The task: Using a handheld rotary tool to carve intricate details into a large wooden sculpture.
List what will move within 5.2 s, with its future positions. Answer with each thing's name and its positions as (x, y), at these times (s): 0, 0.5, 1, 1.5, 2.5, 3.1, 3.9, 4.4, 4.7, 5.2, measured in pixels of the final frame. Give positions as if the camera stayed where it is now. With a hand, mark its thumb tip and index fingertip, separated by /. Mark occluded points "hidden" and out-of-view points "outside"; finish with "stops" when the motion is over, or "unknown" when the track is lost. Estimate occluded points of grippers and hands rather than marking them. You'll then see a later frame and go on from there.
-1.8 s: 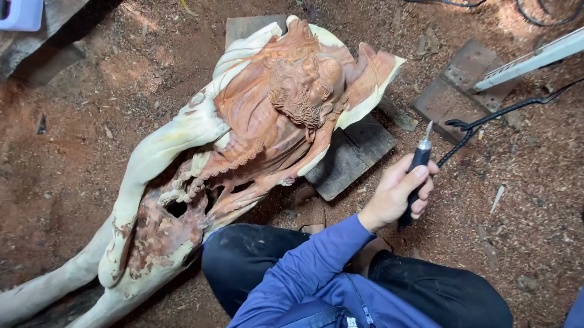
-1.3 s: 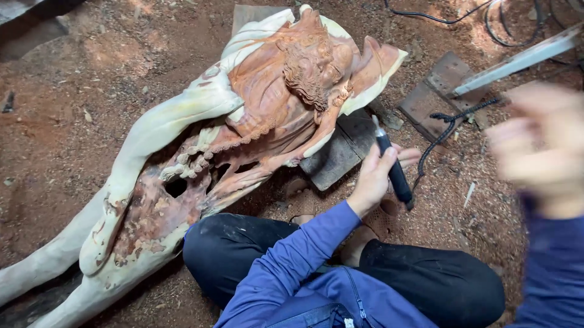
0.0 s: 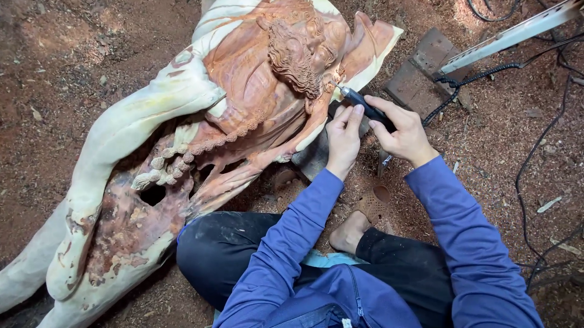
black handheld rotary carving tool: (372, 112) (400, 138) (399, 163) (396, 171) (356, 170) (392, 126) (418, 127) (416, 96) (400, 81) (393, 75)
left hand: (361, 109)/(368, 107) (389, 133)/(394, 126) (389, 158)/(389, 147) (381, 163)/(388, 162) (342, 160)/(348, 161) (377, 119)/(377, 97) (386, 110)/(392, 101) (386, 86)/(391, 76) (371, 78)/(380, 79) (368, 71)/(378, 75)
right hand: (373, 123)/(366, 101) (402, 153)/(393, 122) (397, 176)/(389, 142) (397, 186)/(388, 155) (356, 179)/(345, 153) (401, 144)/(392, 111) (434, 205)/(424, 194) (453, 93)/(423, 78) (415, 76)/(400, 63) (403, 68)/(391, 63)

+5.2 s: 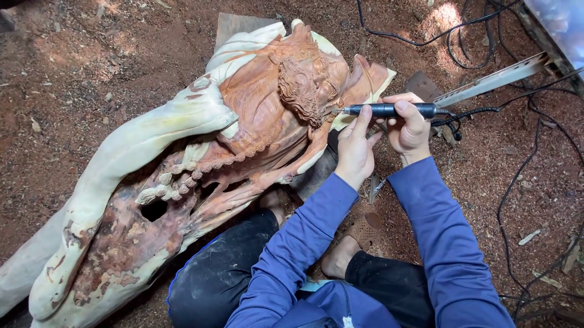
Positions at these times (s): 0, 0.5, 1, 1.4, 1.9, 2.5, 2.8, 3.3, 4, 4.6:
black handheld rotary carving tool: (390, 110) (386, 108) (386, 108) (386, 108) (388, 107) (387, 107) (398, 116) (435, 174) (499, 172) (507, 162)
left hand: (367, 105)/(376, 109) (361, 101)/(371, 106) (363, 103)/(372, 107) (365, 102)/(373, 108) (367, 102)/(374, 108) (364, 102)/(372, 109) (377, 108)/(383, 120) (410, 168)/(419, 169) outside outside
right hand: (398, 104)/(387, 99) (396, 101)/(387, 94) (396, 101)/(388, 96) (396, 100)/(387, 96) (398, 98)/(388, 94) (396, 98)/(386, 95) (412, 111)/(398, 102) (425, 170)/(420, 151) (494, 169)/(485, 142) (502, 156)/(496, 133)

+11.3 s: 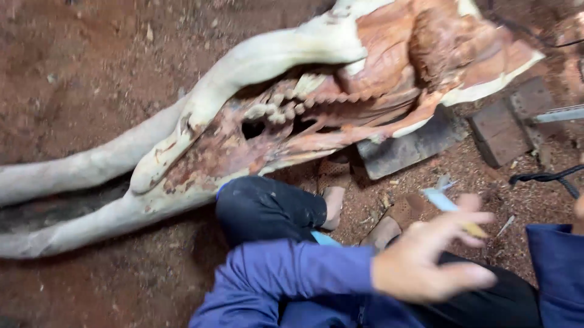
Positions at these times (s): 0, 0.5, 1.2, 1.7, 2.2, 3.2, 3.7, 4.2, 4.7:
black handheld rotary carving tool: hidden outside outside outside outside (544, 203) (564, 222) (515, 206) (475, 193)

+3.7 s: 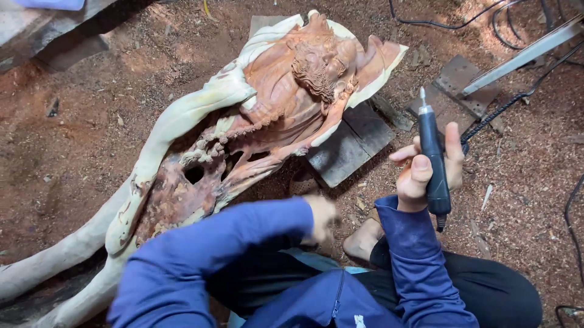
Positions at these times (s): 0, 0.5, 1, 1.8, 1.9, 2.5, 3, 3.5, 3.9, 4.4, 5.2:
black handheld rotary carving tool: (433, 159) (401, 159) (375, 158) (356, 137) (355, 132) (350, 132) (349, 131) (349, 131) (350, 130) (353, 133) (345, 128)
left hand: (325, 242)/(335, 229) (215, 166)/(225, 161) (346, 126)/(361, 122) (342, 108)/(349, 109) (340, 106)/(347, 106) (336, 108)/(344, 110) (336, 107)/(345, 109) (335, 104)/(343, 107) (337, 104)/(345, 107) (340, 106)/(348, 109) (331, 99)/(339, 100)

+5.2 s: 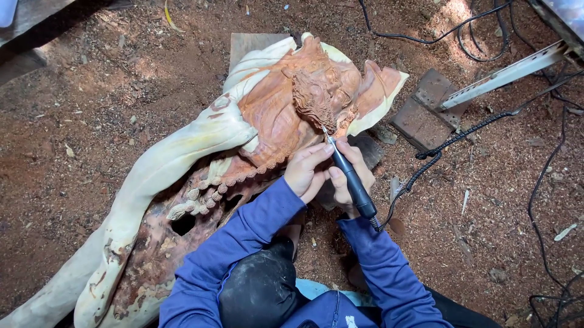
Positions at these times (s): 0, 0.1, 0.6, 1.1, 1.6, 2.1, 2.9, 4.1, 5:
black handheld rotary carving tool: (352, 181) (352, 180) (351, 183) (333, 186) (332, 185) (325, 186) (327, 181) (334, 194) (322, 179)
left hand: (332, 145)/(340, 145) (331, 144)/(339, 144) (333, 145)/(341, 146) (319, 144)/(329, 142) (319, 144)/(329, 141) (317, 148)/(332, 148) (317, 145)/(334, 147) (334, 163)/(346, 164) (317, 152)/(329, 149)
right hand: (331, 167)/(338, 141) (331, 166)/(338, 141) (330, 169)/(337, 145) (310, 168)/(319, 147) (311, 167)/(318, 146) (299, 206)/(323, 170) (311, 192)/(319, 170) (340, 206)/(335, 181) (318, 188)/(327, 159)

